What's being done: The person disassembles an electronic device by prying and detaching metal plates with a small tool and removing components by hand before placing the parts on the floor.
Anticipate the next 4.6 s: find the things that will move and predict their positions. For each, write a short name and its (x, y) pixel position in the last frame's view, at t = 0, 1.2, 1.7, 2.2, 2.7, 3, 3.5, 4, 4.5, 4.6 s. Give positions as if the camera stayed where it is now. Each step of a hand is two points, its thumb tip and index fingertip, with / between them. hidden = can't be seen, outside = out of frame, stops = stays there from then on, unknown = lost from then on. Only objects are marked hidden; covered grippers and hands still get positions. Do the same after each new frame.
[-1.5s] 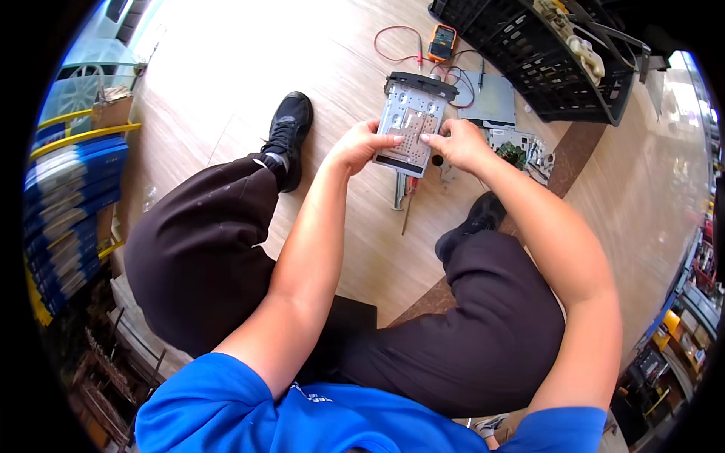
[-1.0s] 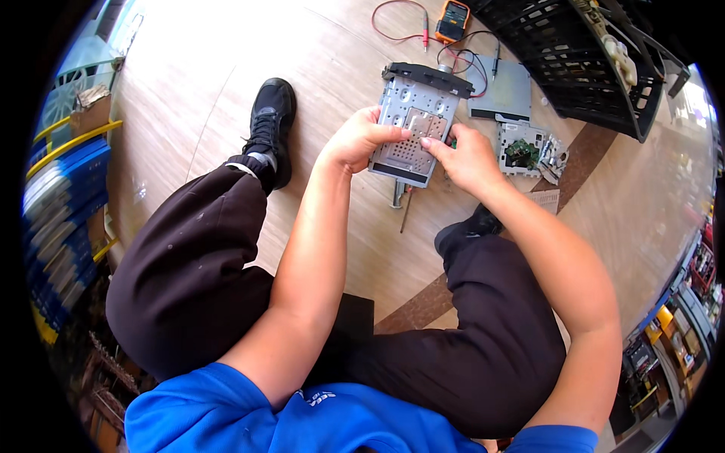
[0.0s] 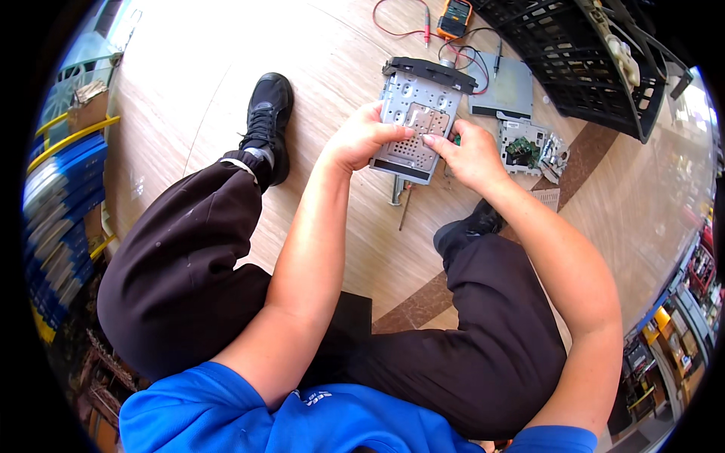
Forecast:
small green-handled screwdriver: (455, 138) (477, 139) (458, 140) (459, 137) (450, 142) (441, 148) (451, 149) (449, 148) (450, 147) (459, 144)
right hand: (428, 136)/(444, 134) (480, 135)/(477, 125) (466, 141)/(457, 127) (469, 135)/(464, 121) (461, 144)/(454, 128) (454, 161)/(444, 144) (457, 154)/(445, 127) (448, 150)/(434, 118) (451, 151)/(436, 117) (455, 143)/(445, 109)

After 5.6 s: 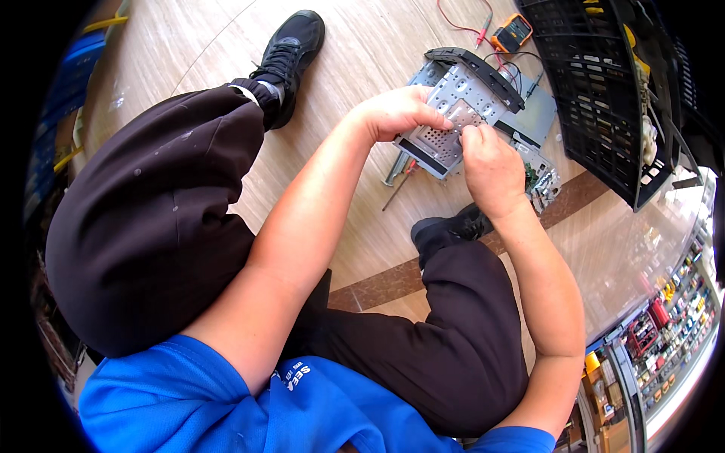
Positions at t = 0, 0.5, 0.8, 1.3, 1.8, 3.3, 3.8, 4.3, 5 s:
silver metal car stereo unit with black faceplate: (459, 113) (457, 113) (455, 113) (452, 114) (441, 105) (447, 112) stops
left hand: (450, 122)/(459, 115) (450, 122)/(459, 113) (450, 121)/(457, 115) (444, 120)/(452, 111) (434, 110)/(438, 99) (440, 116)/(444, 106) stops
right hand: (470, 142)/(472, 142) (473, 143)/(476, 142) (470, 143)/(474, 145) (529, 168)/(530, 166) (470, 183)/(472, 184) (489, 173)/(492, 170) (459, 180)/(461, 177) (463, 178)/(465, 176) (462, 174)/(462, 171)

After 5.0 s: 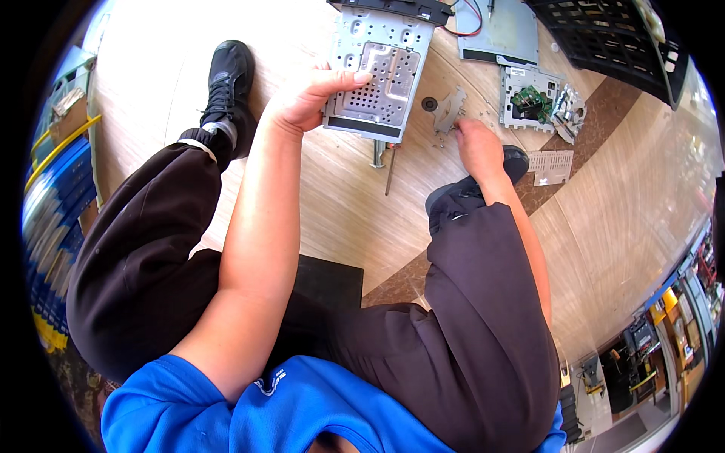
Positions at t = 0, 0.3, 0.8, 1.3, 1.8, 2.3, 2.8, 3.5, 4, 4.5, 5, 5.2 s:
silver metal car stereo unit with black faceplate: (378, 68) (379, 67) (380, 66) (383, 66) (382, 67) (381, 68) (382, 66) (382, 64) (396, 61) (400, 58) (395, 61) (393, 61)
small green-handled screwdriver: hidden hidden hidden hidden hidden hidden (471, 128) (485, 121) (439, 43) (434, 51) (428, 47) (422, 49)
left hand: (364, 73)/(375, 63) (365, 72)/(377, 63) (366, 74)/(381, 62) (368, 75)/(382, 61) (367, 75)/(380, 62) (366, 74)/(378, 62) (368, 77)/(379, 63) (371, 75)/(386, 57) (391, 75)/(400, 54) (399, 79)/(410, 58) (396, 78)/(408, 55) (392, 77)/(405, 54)
right hand: (460, 128)/(459, 124) (457, 127)/(456, 125) (461, 128)/(461, 123) (466, 129)/(464, 123) (468, 130)/(466, 124) (468, 128)/(468, 122) (467, 129)/(468, 121) (472, 117)/(474, 111) (421, 55)/(424, 47) (413, 58)/(414, 51) (405, 51)/(408, 44) (401, 52)/(402, 46)

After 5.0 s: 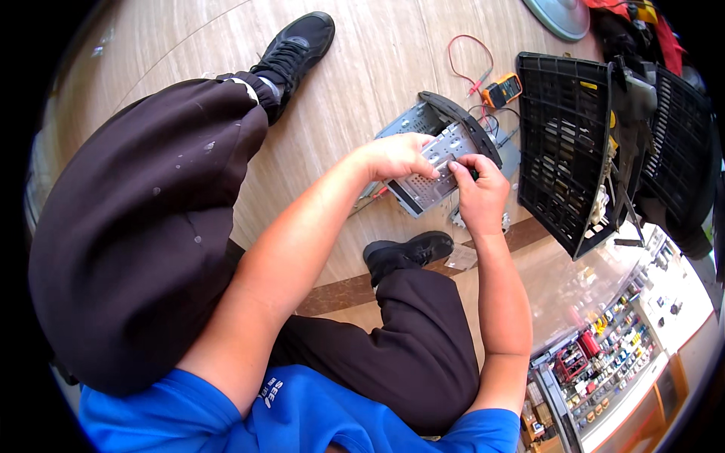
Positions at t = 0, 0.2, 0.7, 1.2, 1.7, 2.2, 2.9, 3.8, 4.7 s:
small green-handled screwdriver: (470, 171) (467, 171) (466, 174) (500, 186) (485, 190) (482, 187) (486, 190) (476, 193) (477, 186)
right hand: (455, 162)/(460, 159) (454, 162)/(458, 160) (455, 163)/(457, 159) (504, 186)/(507, 171) (487, 196)/(494, 192) (485, 193)/(491, 188) (486, 192)/(494, 189) (474, 197)/(478, 189) (474, 189)/(482, 179)

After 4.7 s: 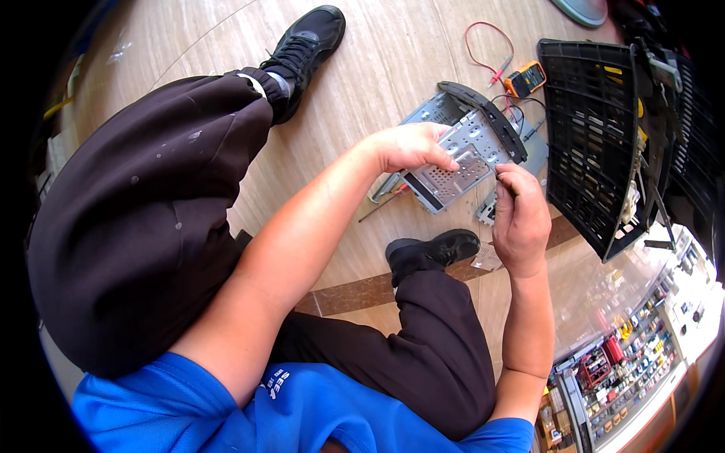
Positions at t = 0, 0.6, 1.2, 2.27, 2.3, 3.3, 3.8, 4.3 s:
right hand: (497, 182)/(505, 170) (500, 180)/(507, 160) (499, 187)/(511, 156) (504, 178)/(515, 147) (504, 175)/(516, 145) (505, 177)/(513, 147) (499, 180)/(507, 150) (506, 179)/(517, 146)

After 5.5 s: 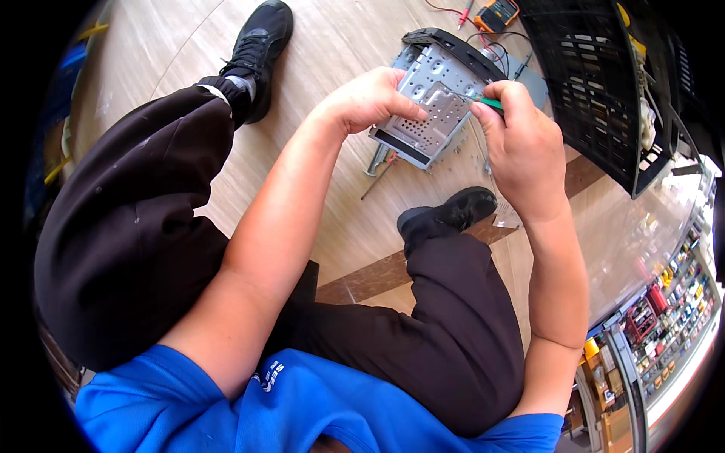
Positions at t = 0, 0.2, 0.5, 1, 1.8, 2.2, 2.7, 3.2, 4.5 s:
small green-handled screwdriver: (488, 102) (524, 106) (579, 150) hidden hidden hidden hidden hidden (482, 129)
right hand: (479, 103)/(493, 96) (508, 106)/(519, 94) (585, 142)/(582, 135) (468, 172)/(470, 170) (454, 167)/(452, 164) (487, 136)/(489, 133) (437, 99)/(443, 95) (436, 93)/(448, 87) (468, 123)/(475, 118)

